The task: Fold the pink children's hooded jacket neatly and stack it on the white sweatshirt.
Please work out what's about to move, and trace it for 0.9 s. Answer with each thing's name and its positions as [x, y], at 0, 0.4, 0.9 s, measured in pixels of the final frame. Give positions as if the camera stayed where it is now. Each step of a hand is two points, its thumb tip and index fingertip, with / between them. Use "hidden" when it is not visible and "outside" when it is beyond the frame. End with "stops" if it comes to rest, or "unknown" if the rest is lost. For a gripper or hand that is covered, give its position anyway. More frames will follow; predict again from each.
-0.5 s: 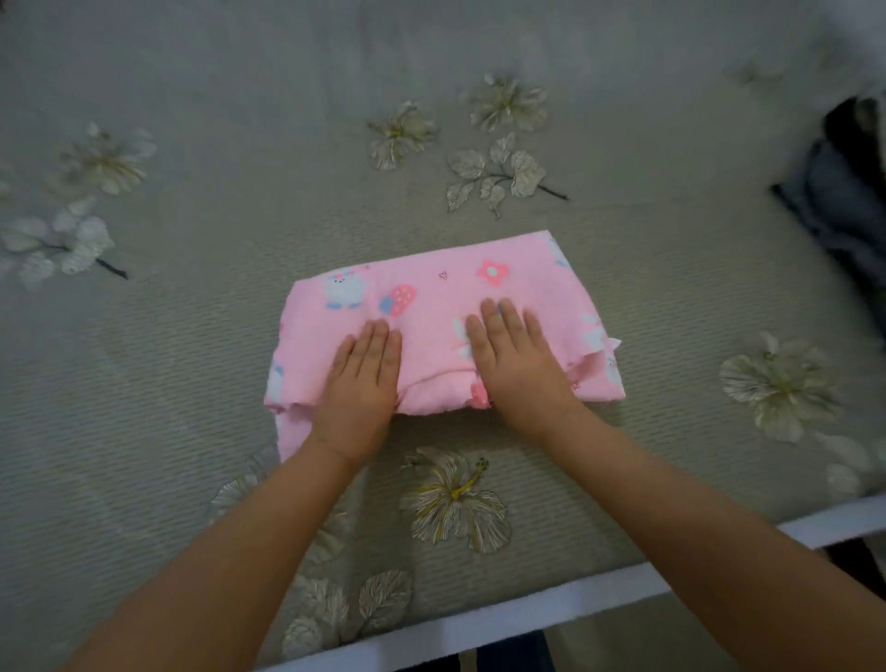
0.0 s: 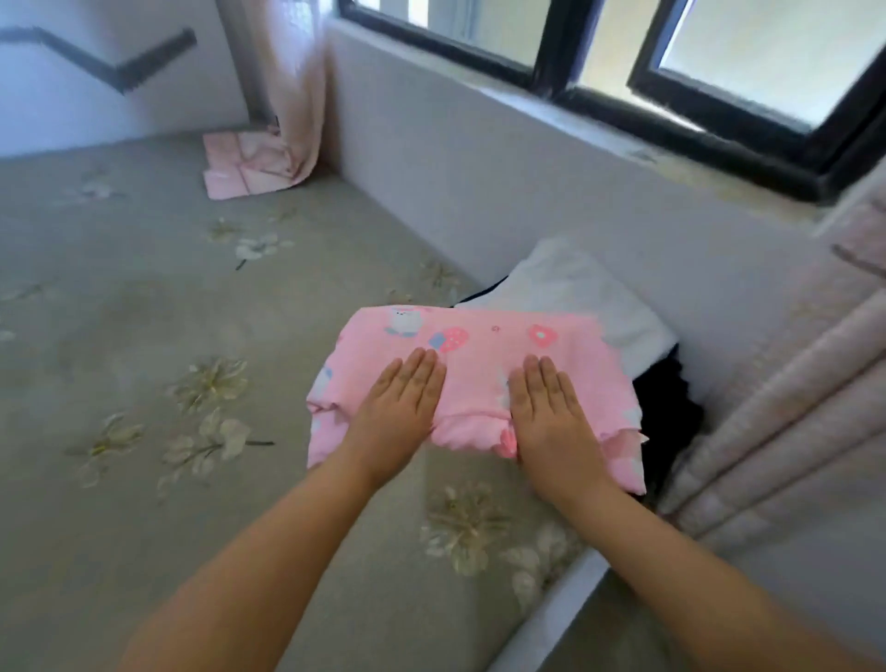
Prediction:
pink children's hooded jacket: [478, 381] [631, 289] [590, 320]
left hand: [414, 403]/[424, 381] [577, 268]/[575, 266] [528, 310]/[562, 293]
right hand: [522, 425]/[529, 394] [647, 325]/[646, 318] [564, 361]/[574, 322]

